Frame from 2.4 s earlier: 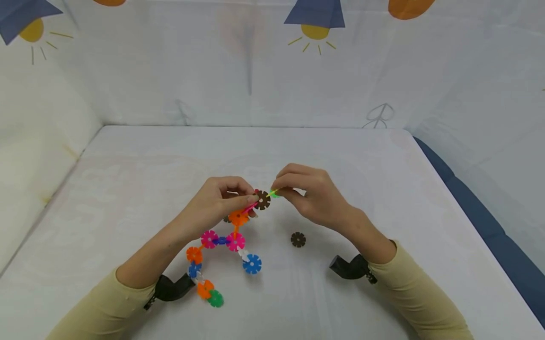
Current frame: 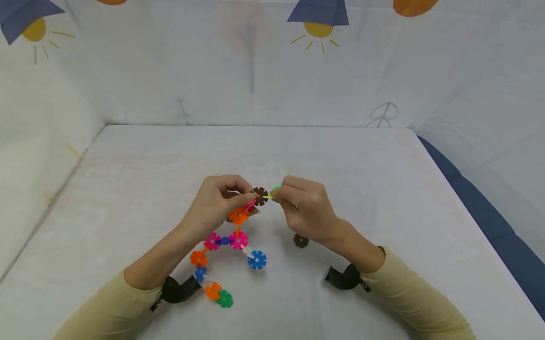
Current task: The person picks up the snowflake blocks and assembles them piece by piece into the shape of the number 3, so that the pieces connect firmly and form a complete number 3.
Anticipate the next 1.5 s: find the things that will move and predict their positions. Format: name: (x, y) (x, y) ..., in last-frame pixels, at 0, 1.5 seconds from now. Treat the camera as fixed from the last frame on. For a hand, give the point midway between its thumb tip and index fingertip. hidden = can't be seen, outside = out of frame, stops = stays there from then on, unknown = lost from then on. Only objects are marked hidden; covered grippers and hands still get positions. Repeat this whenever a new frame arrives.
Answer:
multicolored snowflake block chain: (226, 241) (237, 246)
yellow snowflake block: (270, 197) (264, 187)
right hand: (273, 199) (275, 187)

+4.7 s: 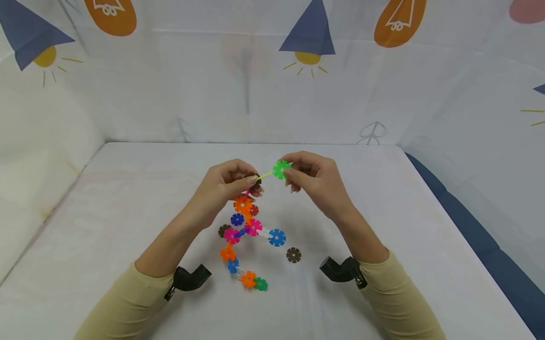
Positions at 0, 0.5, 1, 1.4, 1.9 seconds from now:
light green snowflake block: (282, 170) (282, 173) (280, 178) (277, 178) (274, 179)
right hand: (282, 169) (281, 172) (279, 176) (276, 176) (271, 176)

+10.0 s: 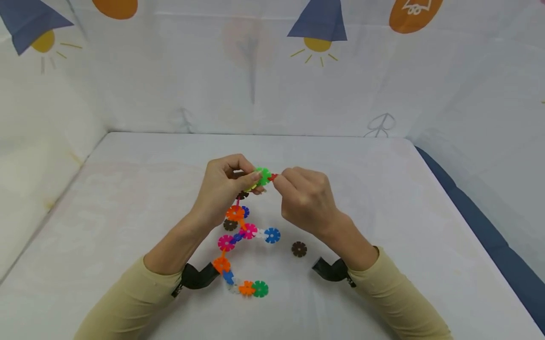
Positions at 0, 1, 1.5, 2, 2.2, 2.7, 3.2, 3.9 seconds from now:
multicolored snowflake block chain: (238, 237) (240, 228) (239, 228) (239, 231) (241, 233) (243, 234) (239, 229) (237, 223)
red snowflake block: (273, 178) (275, 173) (276, 175) (276, 179) (277, 181) (279, 181) (277, 177) (285, 170)
right hand: (284, 185) (282, 179) (282, 181) (281, 183) (281, 184) (284, 185) (284, 184) (294, 172)

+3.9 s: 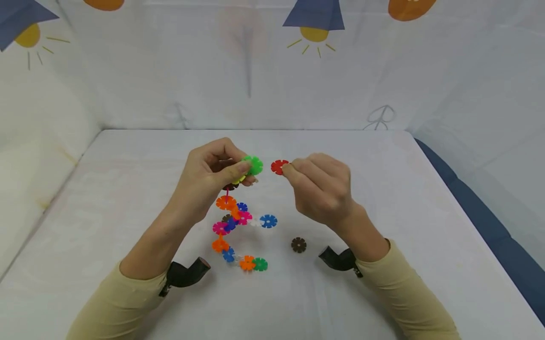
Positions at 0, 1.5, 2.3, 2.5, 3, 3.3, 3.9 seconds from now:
yellow snowflake block: (240, 179) (242, 189) (246, 194) (244, 190) hidden hidden hidden
light green snowflake block: (253, 165) (257, 177) (260, 179) (258, 176) (252, 169) (245, 160) (235, 153)
red snowflake block: (280, 167) (272, 181) (273, 184) (271, 180) (269, 172) (264, 164) (254, 154)
left hand: (247, 165) (252, 176) (256, 180) (253, 177) (257, 173) (250, 165) (240, 154)
right hand: (290, 169) (278, 183) (282, 185) (277, 182) (273, 175) (278, 170) (288, 223)

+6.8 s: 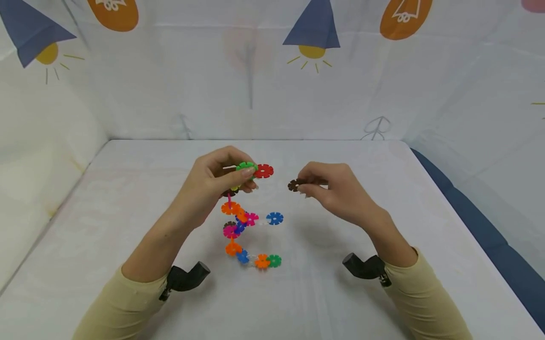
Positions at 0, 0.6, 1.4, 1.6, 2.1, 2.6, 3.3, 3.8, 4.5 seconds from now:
multicolored snowflake block chain: (240, 225) (243, 227) (244, 227) (243, 227) (239, 228) (242, 229) (231, 229) (230, 227) (226, 226)
light green snowflake block: (246, 168) (252, 173) (256, 177) (256, 178) (253, 180) (251, 175) (232, 175) (223, 172) (220, 172)
red snowflake block: (264, 171) (269, 177) (273, 182) (272, 184) (270, 187) (269, 180) (253, 176) (245, 178) (241, 180)
brown snowflake block: (295, 185) (298, 178) (292, 182) (291, 184) (283, 186) (285, 179) (262, 178) (256, 174) (251, 176)
left hand: (251, 171) (256, 175) (260, 182) (260, 183) (260, 183) (258, 180) (256, 177) (248, 172) (243, 172)
right hand: (299, 190) (298, 183) (290, 187) (289, 189) (283, 193) (285, 184) (275, 179) (270, 173) (248, 201)

